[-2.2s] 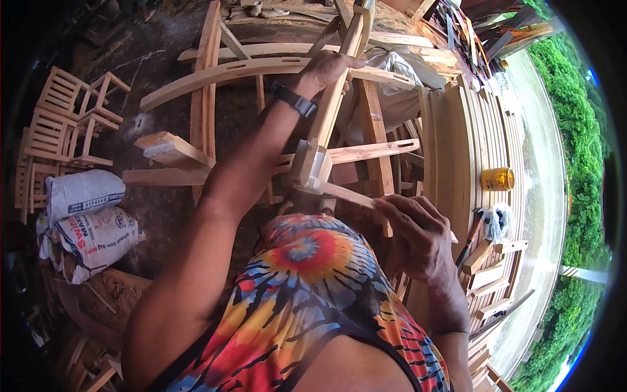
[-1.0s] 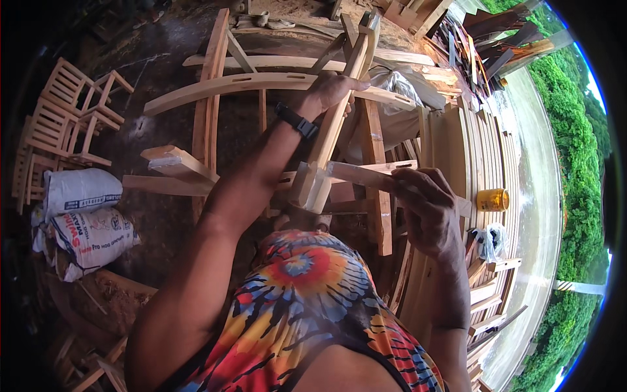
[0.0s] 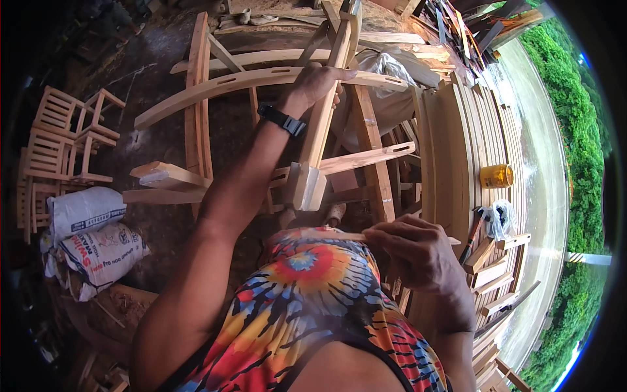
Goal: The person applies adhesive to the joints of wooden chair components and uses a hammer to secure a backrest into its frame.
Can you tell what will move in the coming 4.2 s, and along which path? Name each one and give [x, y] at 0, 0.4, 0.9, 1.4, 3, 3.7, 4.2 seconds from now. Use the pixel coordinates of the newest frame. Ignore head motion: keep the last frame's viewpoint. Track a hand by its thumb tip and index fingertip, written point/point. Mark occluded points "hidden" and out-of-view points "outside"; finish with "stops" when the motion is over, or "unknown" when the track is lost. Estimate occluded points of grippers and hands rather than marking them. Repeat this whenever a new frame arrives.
slatted wooden backrest panel: [325, 103] [328, 104] [352, 109] [363, 98] [475, 50] [341, 115] [337, 117]
flat wooden glue stick: [372, 238] [508, 156] [516, 193] [519, 186] stops
left hand: [355, 75]/[345, 84] [339, 71]/[332, 86] [373, 96]/[362, 101] [376, 97]/[369, 98] outside [330, 131]/[327, 127] [325, 133]/[322, 129]
right hand: [393, 242]/[378, 225] [524, 182]/[521, 167] [512, 180]/[514, 181] [500, 159]/[501, 149] [552, 90]/[549, 66] [449, 113]/[443, 102] [444, 117]/[436, 104]

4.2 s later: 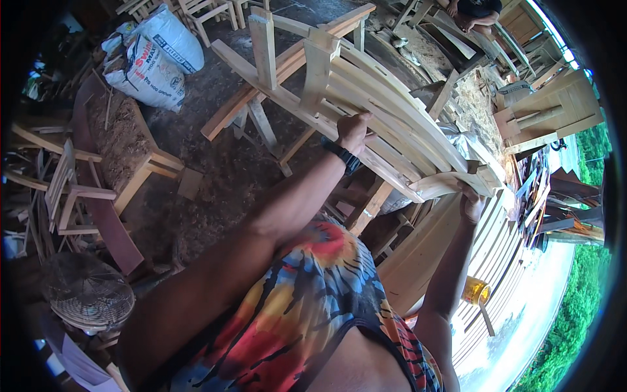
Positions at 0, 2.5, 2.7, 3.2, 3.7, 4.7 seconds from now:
slatted wooden backrest panel: [387, 113] [387, 124] [382, 126] [422, 132] [402, 137] [394, 129]
claw hammer with orange and black handle: [402, 320] [402, 320] [402, 320] [402, 320] [402, 320] [399, 278]
left hand: [370, 113]/[371, 112] [360, 114]/[361, 116] [356, 115]/[358, 117] [431, 150]/[434, 132] [427, 122]/[426, 113] [427, 117]/[426, 105]
right hand: [466, 191]/[468, 176] [463, 185]/[464, 168] [463, 186]/[464, 168] [454, 170]/[460, 156] [445, 276]/[448, 271] [397, 271]/[391, 274]

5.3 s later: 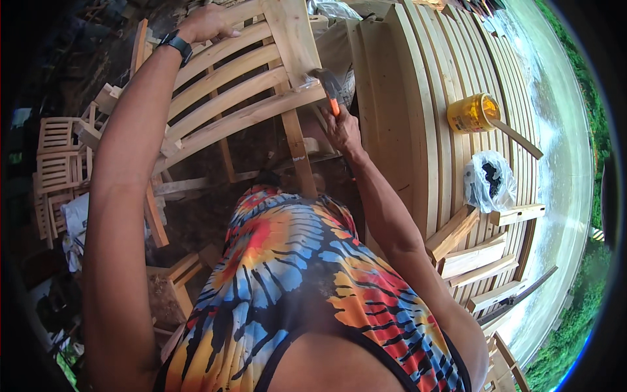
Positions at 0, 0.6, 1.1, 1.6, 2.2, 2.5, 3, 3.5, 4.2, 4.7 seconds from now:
slatted wooden backrest panel: [223, 73] [226, 77] [220, 82] [218, 87] [215, 97] [214, 95] [217, 90] [187, 114] [196, 104] [192, 107]
claw hammer with orange and black handle: [335, 110] [346, 116] [424, 20] [366, 25] outside [381, 19] [389, 26] [340, 49] outside [377, 23]
curved wooden chair post with attached cross rail: [174, 153] [174, 153] [193, 149] [163, 163] [131, 202] stops
left hand: [233, 33]/[231, 31] [235, 43]/[229, 29] [243, 66]/[230, 40] [253, 72]/[239, 46] [252, 71]/[240, 48] [251, 65]/[240, 42] [241, 63]/[244, 40] [201, 94]/[210, 70] [219, 85]/[213, 70] [215, 88]/[207, 69]
right hand: [325, 110]/[332, 112] [335, 122]/[342, 124] [391, 49]/[404, 28] [385, 50]/[384, 32] [397, 24]/[398, 1] [406, 45]/[403, 25] [415, 58]/[411, 42] [359, 101]/[365, 78] [342, 51]/[354, 25] [351, 59]/[344, 33]

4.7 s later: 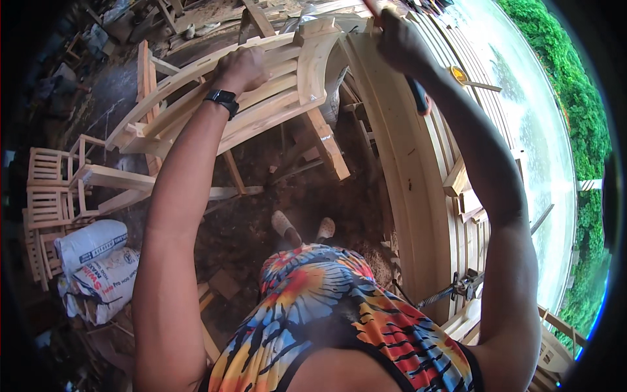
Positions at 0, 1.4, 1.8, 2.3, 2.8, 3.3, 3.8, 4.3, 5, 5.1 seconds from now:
slatted wooden backrest panel: [240, 90] [231, 97] [234, 98] [232, 98] [225, 98] [216, 90] [230, 100] [234, 91] [234, 77] [231, 84]
claw hammer with orange and black handle: [387, 24] [356, 28] [357, 44] [358, 25] [362, 50] [143, 99] [173, 105] [401, 161] [438, 161] [436, 158]
curved wooden chair post with attached cross rail: [157, 186] [157, 186] [157, 186] [157, 186] [157, 186] [157, 186] [157, 186] [183, 162] [213, 139] [212, 140]
left hand: [265, 73]/[255, 60] [263, 73]/[247, 63] [267, 72]/[253, 62] [264, 71]/[251, 61] [270, 57]/[266, 51] [284, 49]/[275, 42] [301, 44]/[290, 35] [277, 41]/[274, 53] [252, 49]/[236, 40] [249, 50]/[233, 42]
right hand: [378, 44]/[371, 30] [372, 50]/[365, 38] [377, 56]/[369, 47] [379, 45]/[370, 35] [361, 63]/[358, 51] [182, 100]/[172, 90] [217, 103]/[210, 86] [398, 182]/[401, 176] [430, 175]/[436, 169] [429, 176]/[436, 166]

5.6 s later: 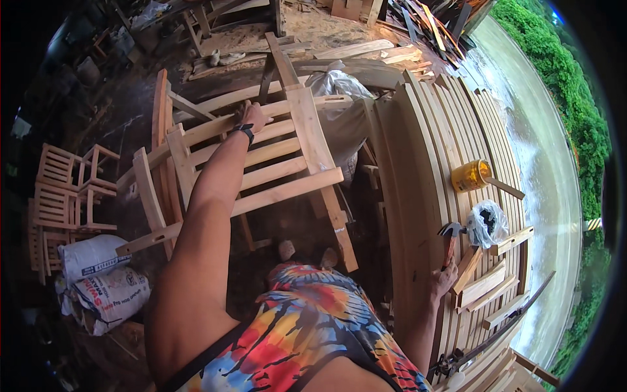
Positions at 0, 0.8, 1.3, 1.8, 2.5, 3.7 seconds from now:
curved wooden chair post with attached cross rail: [230, 209] [209, 225] [216, 220] stops
left hand: [272, 119]/[256, 109] [180, 196]/[173, 193] [192, 225]/[185, 220] [185, 219]/[184, 220] [279, 198]/[268, 158] [273, 206]/[266, 165]
right hand: [441, 268]/[452, 257] [365, 254]/[376, 236] [345, 229]/[352, 211] [342, 240]/[347, 224] [495, 187]/[500, 167] [500, 186]/[500, 188]

